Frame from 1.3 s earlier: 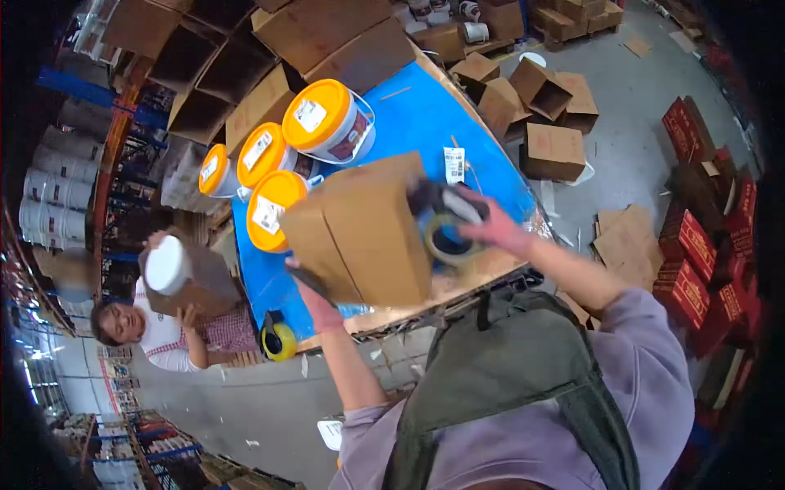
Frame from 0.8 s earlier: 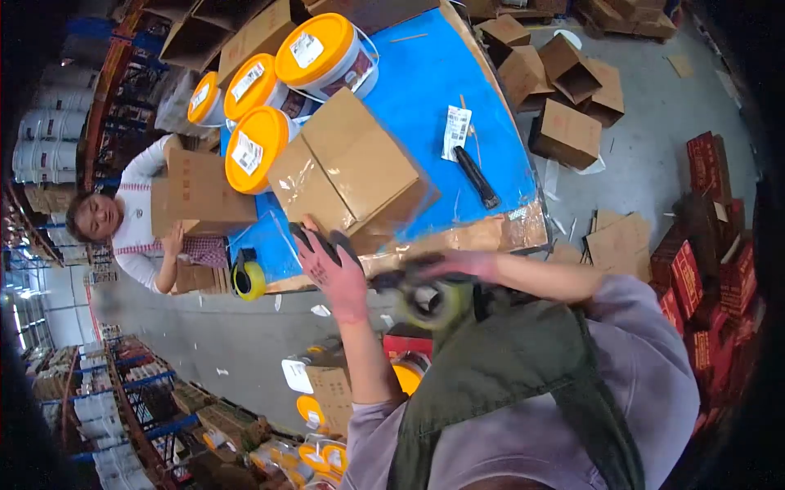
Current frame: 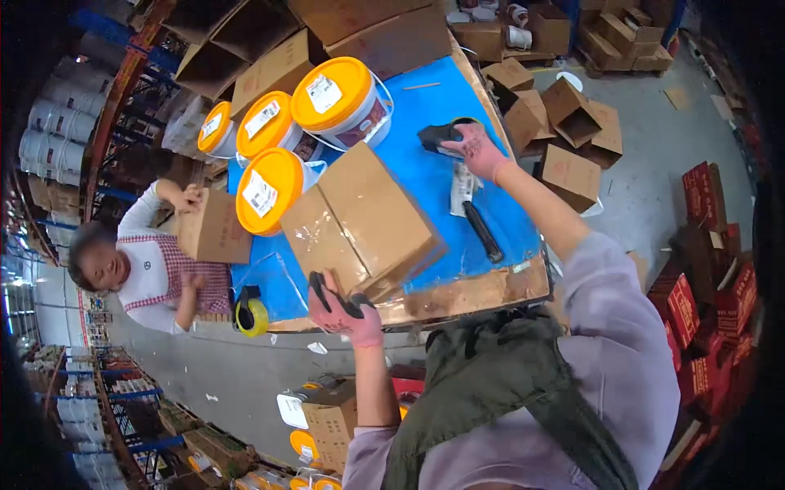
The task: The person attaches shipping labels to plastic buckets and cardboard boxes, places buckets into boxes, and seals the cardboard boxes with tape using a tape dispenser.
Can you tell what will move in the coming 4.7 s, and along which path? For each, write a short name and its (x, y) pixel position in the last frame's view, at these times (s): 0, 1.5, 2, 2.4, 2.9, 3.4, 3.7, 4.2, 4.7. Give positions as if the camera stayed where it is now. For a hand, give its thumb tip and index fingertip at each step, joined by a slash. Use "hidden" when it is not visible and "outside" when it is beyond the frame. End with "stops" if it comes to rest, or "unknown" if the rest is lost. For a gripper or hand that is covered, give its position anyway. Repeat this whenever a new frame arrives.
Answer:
plain taped cardboard box: (362, 223) (302, 276) (302, 276) (302, 276) (302, 276) (302, 276) (329, 258) (282, 305) (258, 297)
white shipping label: (462, 190) (335, 304) (326, 314) (347, 340) (371, 205) (392, 213) (392, 236) (311, 324) (254, 314)
white label backing paper: hidden hidden hidden hidden (276, 323) (303, 341) hidden hidden hidden
left hand: (349, 291)/(322, 272) (304, 379)/(306, 374) (300, 368)/(304, 368) (313, 373)/(306, 354) (270, 336)/(273, 343) (274, 267)/(263, 251) (288, 242)/(277, 219) (196, 313)/(202, 275) (269, 236)/(244, 208)
right hand: (464, 153)/(442, 146) (311, 378)/(297, 347) (323, 390)/(306, 368) (342, 346)/(337, 323) (370, 270)/(374, 247) (416, 177)/(420, 148) (429, 218)/(415, 207) (336, 323)/(340, 291) (363, 336)/(360, 313)

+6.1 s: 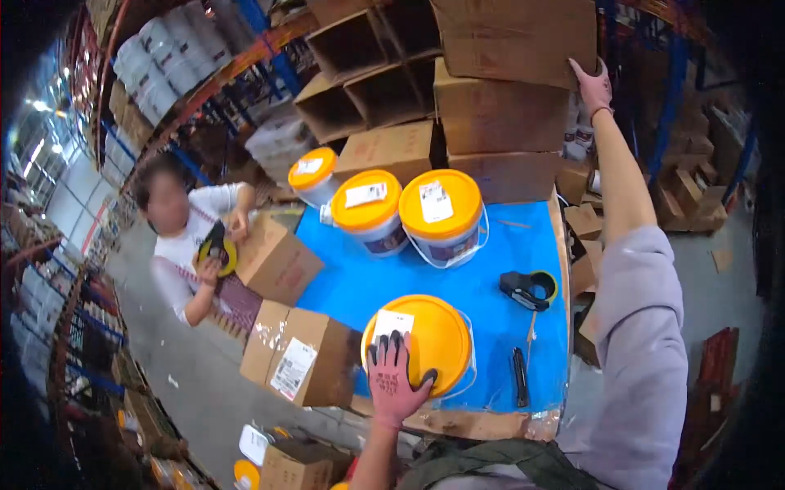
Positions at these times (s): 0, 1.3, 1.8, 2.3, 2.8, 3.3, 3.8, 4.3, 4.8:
white bucket with orange lid: (418, 348) (389, 374) hidden hidden hidden hidden hidden hidden hidden
cardboard box with red print: (515, 39) (311, 259) (394, 337) (411, 353) (430, 342) (417, 344) (409, 347) (372, 435) (397, 443)
white shipping label: (392, 328) (312, 286) (364, 346) (471, 428) (536, 400) (506, 413) (526, 404) (497, 414) (459, 424)
left hand: (433, 375)/(406, 335) (226, 344)/(201, 307) (330, 381)/(315, 351) (459, 453)/(460, 427) (443, 339)/(441, 294) (414, 351)/(419, 313) (386, 301)/(369, 278) (269, 468)/(256, 446) (283, 381)/(292, 369)
right hand: (574, 61)/(601, 56) (402, 333)/(390, 311) (442, 430)/(438, 420) (467, 453)/(479, 420) (553, 408)/(550, 402) (526, 420)/(529, 412) (549, 410)/(540, 403) (464, 343)/(444, 343) (533, 429)/(517, 410)

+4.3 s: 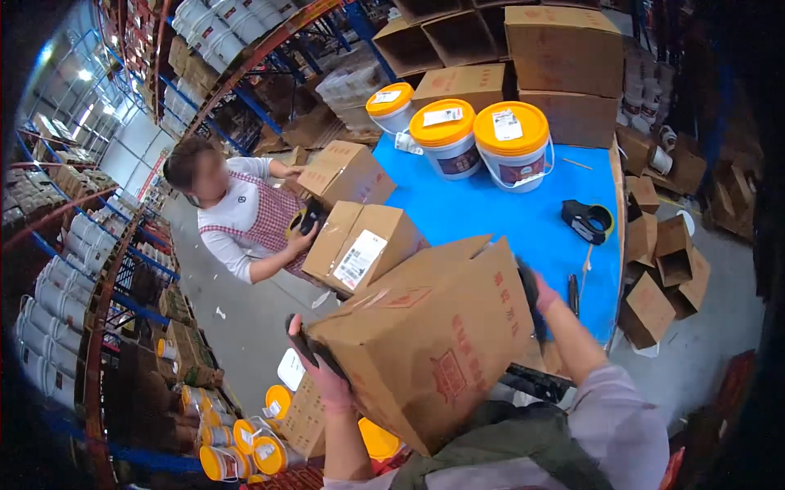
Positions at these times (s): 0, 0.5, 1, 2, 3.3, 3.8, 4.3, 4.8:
white bucket with orange lid: hidden hidden (526, 243) (439, 263) (439, 263) (439, 263) (439, 263) hidden
cardboard box with red print: (423, 337) (451, 331) (466, 253) (433, 242) (422, 225) (432, 229) (408, 246) (425, 243)
white shipping label: (553, 323) (524, 316) (485, 305) (416, 238) (458, 222) (548, 262) stops
left hand: (314, 338)/(305, 318) (354, 238)/(364, 229) (392, 188)/(406, 186) (427, 212)/(427, 206) (408, 204)/(417, 178) (429, 334)/(444, 282) (409, 329)/(405, 296) (402, 254)/(409, 241)
right hand: (524, 256)/(505, 255) (584, 347)/(571, 324) (516, 310)/(536, 279) (457, 248)/(457, 234) (500, 233)/(501, 208) (566, 279)/(558, 252) (486, 282)/(474, 268) (450, 216)/(454, 202)

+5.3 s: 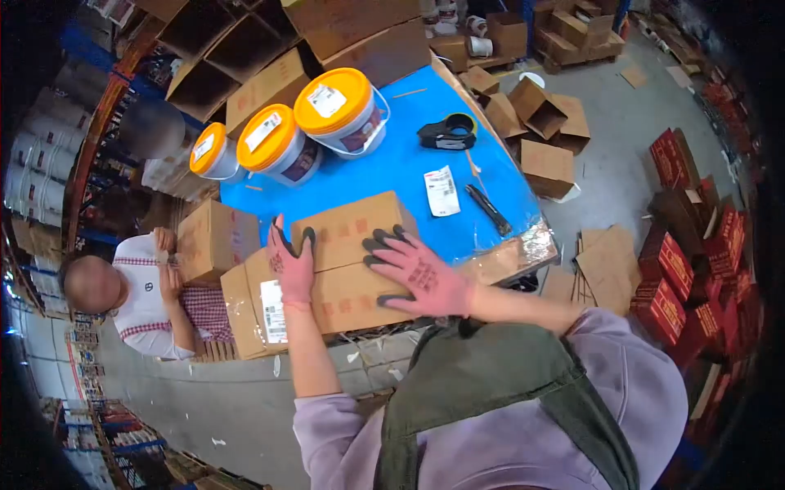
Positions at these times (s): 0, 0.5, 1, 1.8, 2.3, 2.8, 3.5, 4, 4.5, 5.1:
black tape dispenser: (448, 132) (448, 132) (448, 132) (434, 114) (368, 242) (336, 256) (344, 259) (478, 241) (478, 228) (435, 207)
cardboard box with red print: (358, 263) (384, 276) (378, 250) (370, 263) (350, 287) (354, 283) (366, 275) (375, 248) (386, 290) (322, 234)
white shipping label: (442, 191) (442, 191) (438, 183) (429, 164) stops
left hand: (299, 236)/(282, 221) (320, 287)/(291, 267) (330, 233)/(313, 211) (329, 226)/(311, 214) (304, 244)/(298, 229) (312, 260)/(311, 244) (309, 267)/(290, 247) (320, 254)/(323, 243) (363, 350)/(366, 331) (324, 246)/(296, 240)
right hand: (387, 302)/(374, 267) (421, 276)/(403, 257) (457, 207)/(448, 200) (453, 112)/(451, 98) (394, 228)/(380, 209) (363, 283)/(344, 233) (354, 279)/(344, 241) (507, 262)/(488, 223) (499, 241)/(476, 212) (449, 188)/(434, 193)

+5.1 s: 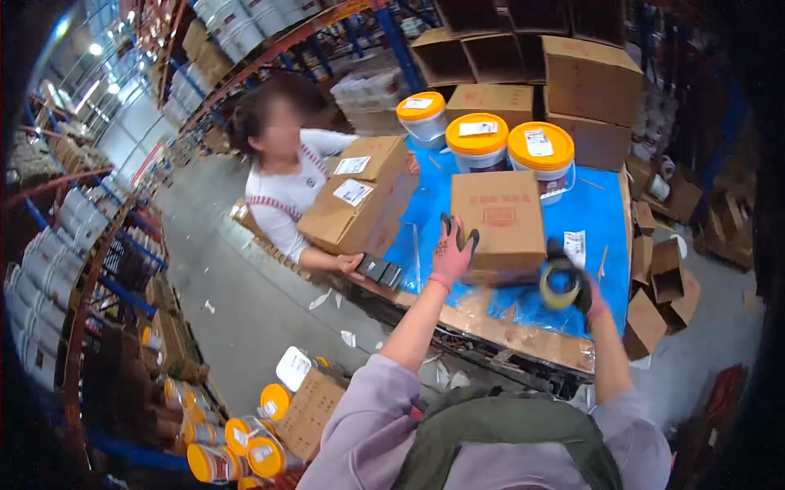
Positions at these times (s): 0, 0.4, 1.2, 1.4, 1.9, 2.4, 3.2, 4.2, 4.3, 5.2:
black tape dispenser: (559, 279) (539, 278) (444, 337) (479, 339) (486, 269) (534, 317) (536, 312) (456, 328) (460, 327) (498, 315)
cardboard box with red print: (497, 224) (477, 221) (465, 223) (470, 225) (450, 218) (467, 252) (490, 218) (464, 233) (460, 232) (459, 252)
left hand: (473, 240)/(454, 219) (502, 319)/(491, 270) (511, 284)/(521, 253) (509, 275)/(527, 253) (461, 220)/(474, 222) (430, 241)/(442, 235) (478, 211)/(464, 192) (521, 269)/(533, 257) (510, 275)/(524, 267) (408, 236)/(419, 232)
right hand: (579, 274)/(566, 269) (553, 280)/(542, 270) (436, 352)/(455, 325) (473, 356)/(495, 330) (475, 308)/(498, 270) (523, 348)/(547, 305) (548, 313)/(544, 300) (457, 319)/(457, 306) (431, 336)/(430, 314) (494, 344)/(508, 312)

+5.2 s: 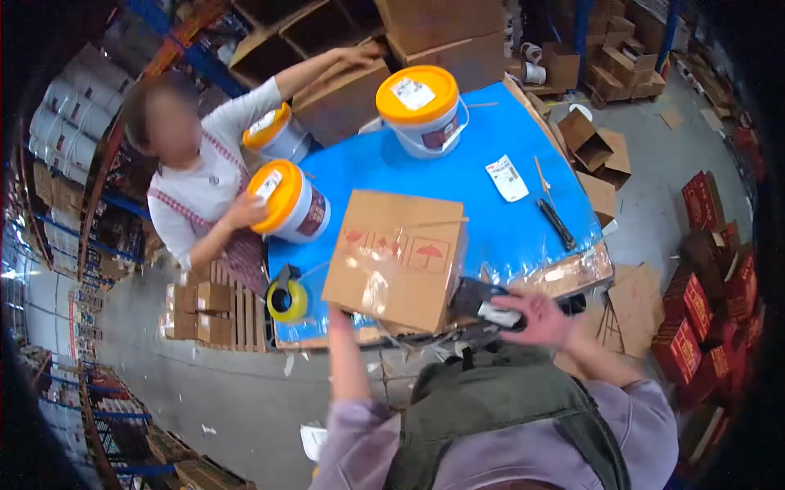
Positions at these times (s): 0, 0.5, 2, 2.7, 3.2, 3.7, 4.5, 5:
black tape dispenser: (488, 306) (495, 207) (514, 264) (514, 264) (514, 264) (514, 264) (499, 263) (539, 184)
cardboard box with red print: (396, 260) (407, 180) (408, 193) (408, 193) (408, 193) (408, 193) (404, 188) (352, 175)
white shipping label: (507, 179) (507, 179) (510, 173) (495, 211) (456, 260) (489, 107) (421, 168) (329, 175)
left hand: (331, 275)/(339, 262) (365, 210)/(347, 194) (503, 300)/(501, 278) (493, 288)/(492, 277) (465, 298)/(464, 286) (346, 348)/(345, 349) (434, 213)/(414, 185) (302, 176)/(280, 164)
right hand: (506, 339)/(499, 300) (514, 204)/(499, 202) (525, 187)/(523, 165) (528, 244)/(523, 190) (494, 300)/(488, 272) (506, 134)/(503, 118) (510, 268)/(511, 236) (547, 208)/(551, 184)

